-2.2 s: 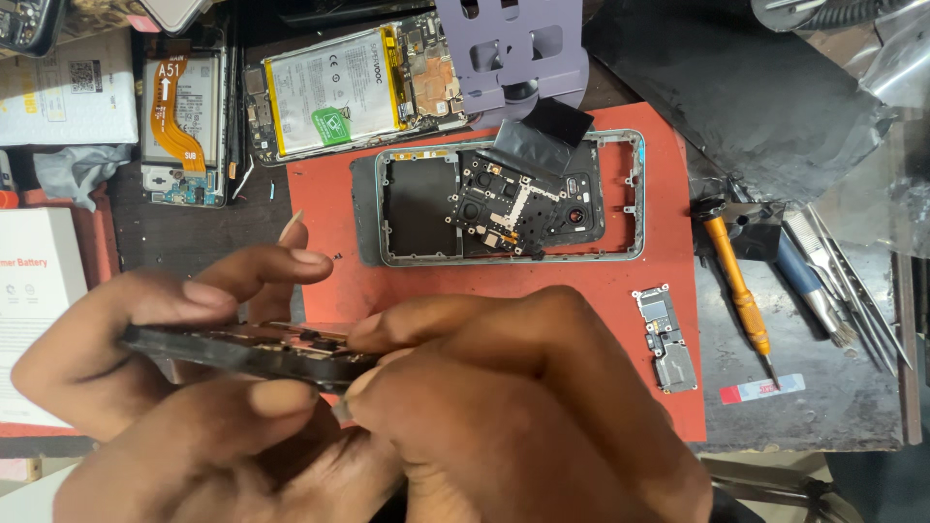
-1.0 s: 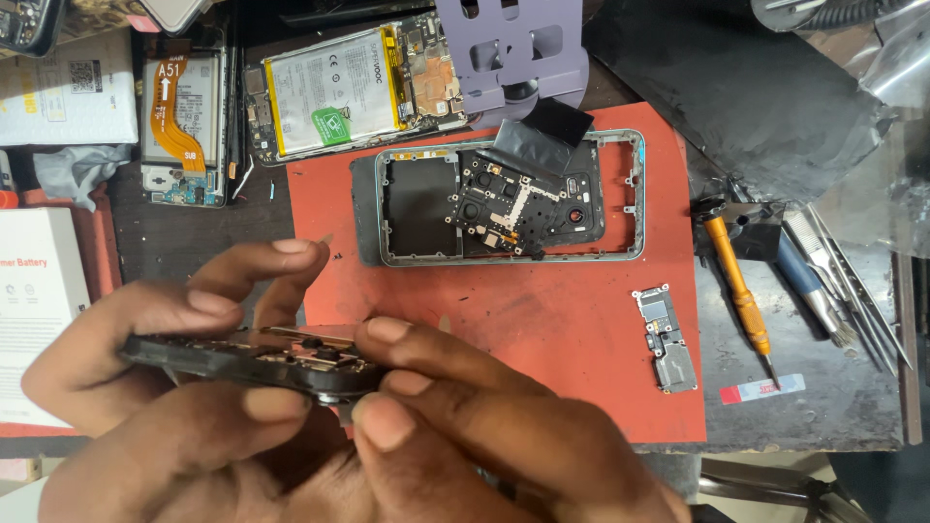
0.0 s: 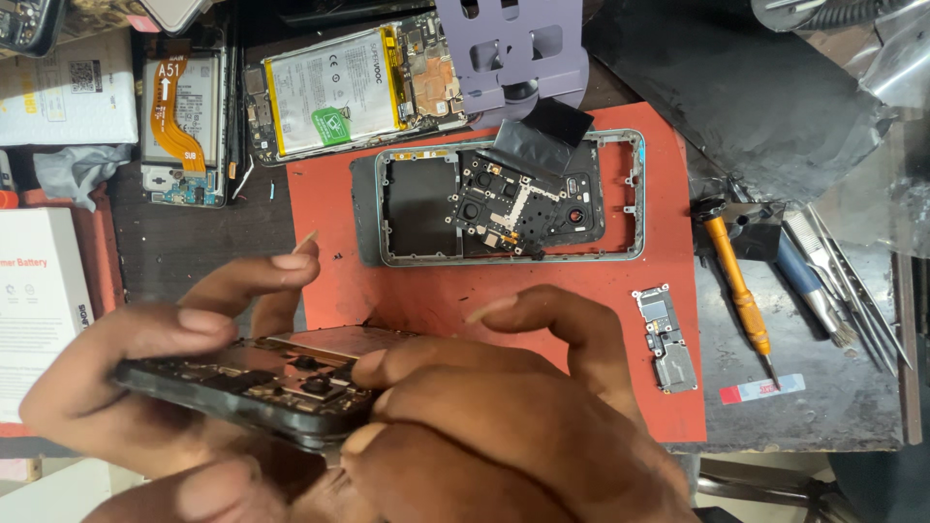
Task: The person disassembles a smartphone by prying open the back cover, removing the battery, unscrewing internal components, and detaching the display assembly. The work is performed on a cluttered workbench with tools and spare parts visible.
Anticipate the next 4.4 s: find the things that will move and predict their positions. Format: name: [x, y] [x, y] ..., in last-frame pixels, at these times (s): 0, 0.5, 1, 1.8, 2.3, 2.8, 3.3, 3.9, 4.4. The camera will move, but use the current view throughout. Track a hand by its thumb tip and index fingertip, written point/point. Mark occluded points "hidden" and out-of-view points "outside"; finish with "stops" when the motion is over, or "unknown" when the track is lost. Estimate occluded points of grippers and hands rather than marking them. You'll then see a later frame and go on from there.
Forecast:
phone chassis with battery and motherboard: [273, 378] [283, 385] [303, 390] [307, 385] [309, 398] [312, 402] [319, 402] [322, 419] [326, 423]
long steel tweezers: [857, 291] [857, 291] [857, 291] [912, 337] [509, 496] [407, 495] [413, 478] [404, 500] hidden
left hand: [294, 373]/[221, 330] [304, 397]/[209, 346] [386, 376]/[212, 344] [421, 382]/[207, 375] [449, 382]/[265, 279] [338, 473]/[245, 368] [394, 440]/[240, 328] [291, 434]/[191, 348] [286, 420]/[177, 316]
right hand: [357, 483]/[367, 454] [403, 464]/[402, 411] [644, 322]/[641, 300] [692, 409]/[696, 367] [443, 477]/[441, 420] [433, 500]/[434, 446] [457, 491]/[466, 437] [458, 500]/[513, 502] [454, 487]/[485, 454]

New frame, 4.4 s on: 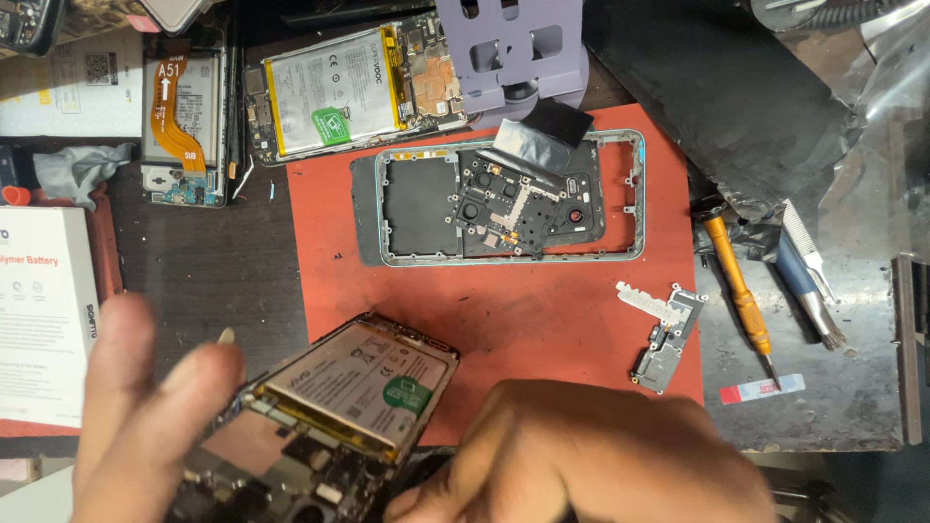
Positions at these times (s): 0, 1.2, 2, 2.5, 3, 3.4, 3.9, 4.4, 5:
phone chassis with battery and motherboard: [317, 429] [215, 372] [190, 349] [191, 316] [302, 359] [352, 315] [409, 289] [420, 266] [434, 275]
phone display panel with white backing: hidden hidden hidden hidden hidden [272, 359] [296, 298] [286, 302] [293, 311]
long steel tweezers: hidden [496, 453] [458, 447] [520, 497] [472, 448] [526, 426] [582, 422] [568, 467] [624, 462]
left hand: [275, 425]/[164, 321] [223, 389]/[33, 252] [75, 383]/[11, 272] [180, 346]/[58, 227] [290, 425]/[146, 339] [245, 365]/[121, 278] [386, 419]/[286, 261] [385, 399]/[264, 279] [384, 418]/[266, 273]
right hand: [445, 493]/[477, 459] [349, 451]/[364, 441] [403, 390]/[374, 393] [414, 402]/[407, 372] [339, 494]/[344, 316] [387, 423]/[365, 314] [435, 394]/[419, 288] [460, 382]/[455, 318] [489, 391]/[483, 348]

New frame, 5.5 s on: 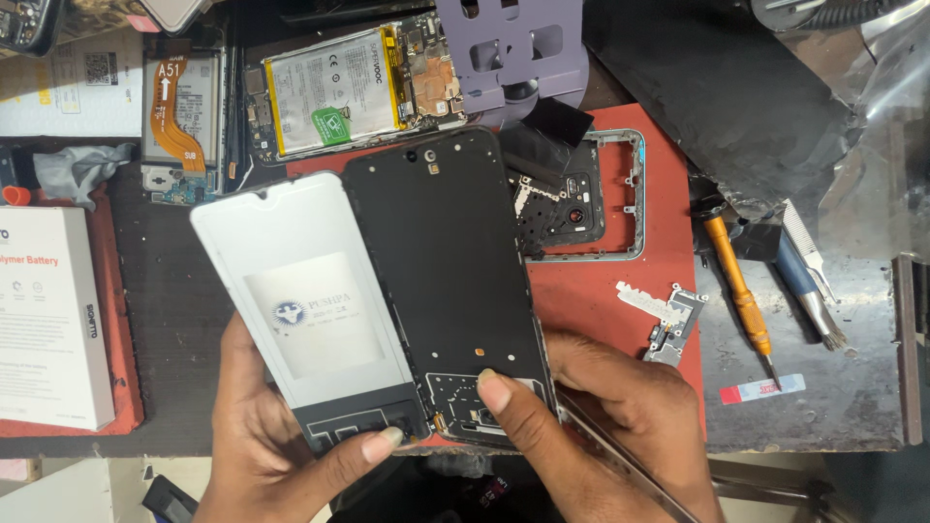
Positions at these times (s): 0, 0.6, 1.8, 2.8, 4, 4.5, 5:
phone chassis with battery and motherboard: [448, 283] [459, 283] [460, 286] [460, 305] [506, 298] [494, 275] [501, 261]
phone display panel with white backing: [308, 317] [305, 319] [304, 326] [334, 322] [296, 336] [195, 314] [221, 321]
long steel tweezers: [622, 456] [669, 459] [675, 460] [566, 482] [609, 487] [613, 504] [501, 472]
left hand: [382, 425]/[284, 277] [384, 444]/[286, 277] [366, 413]/[266, 274] [366, 392]/[219, 246] [324, 416]/[200, 263] [203, 360]/[181, 265] [72, 372]/[213, 269]
right hand: [490, 392]/[482, 356] [506, 393]/[489, 351] [508, 397]/[494, 359] [478, 405]/[495, 349] [535, 406]/[559, 362] [564, 350]/[568, 307] [503, 342]/[502, 297]

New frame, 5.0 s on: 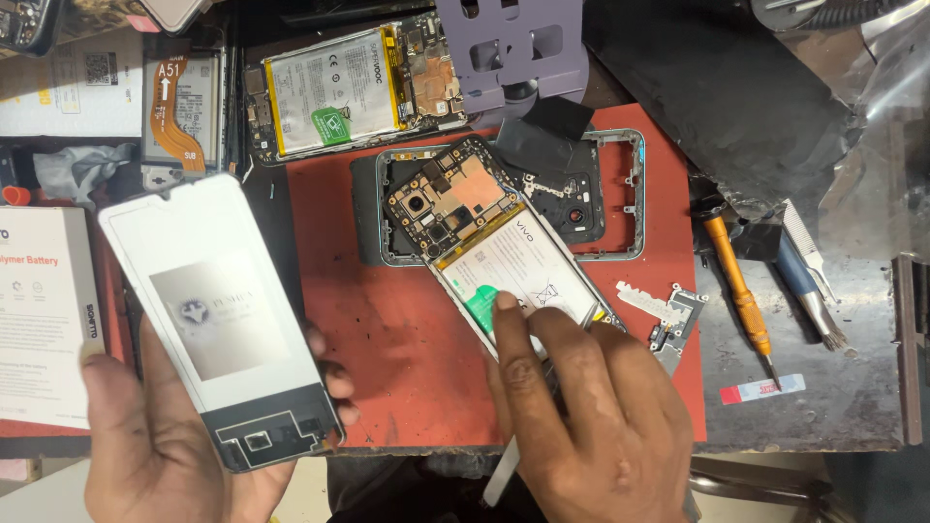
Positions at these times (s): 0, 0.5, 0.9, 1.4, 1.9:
phone display panel with white backing: [221, 323] [323, 369] [324, 376] [321, 383] [326, 388]
long steel tweezers: [501, 474] [529, 457] [548, 464] stops
left hand: [72, 374]/[213, 271] [330, 443]/[339, 372] [319, 431]/[346, 376] [325, 434]/[349, 388] [335, 437]/[358, 394]
right hand: [504, 343]/[503, 298] [444, 407]/[427, 382] [446, 432]/[434, 408] [449, 446]/[432, 442] [453, 441]/[443, 441]

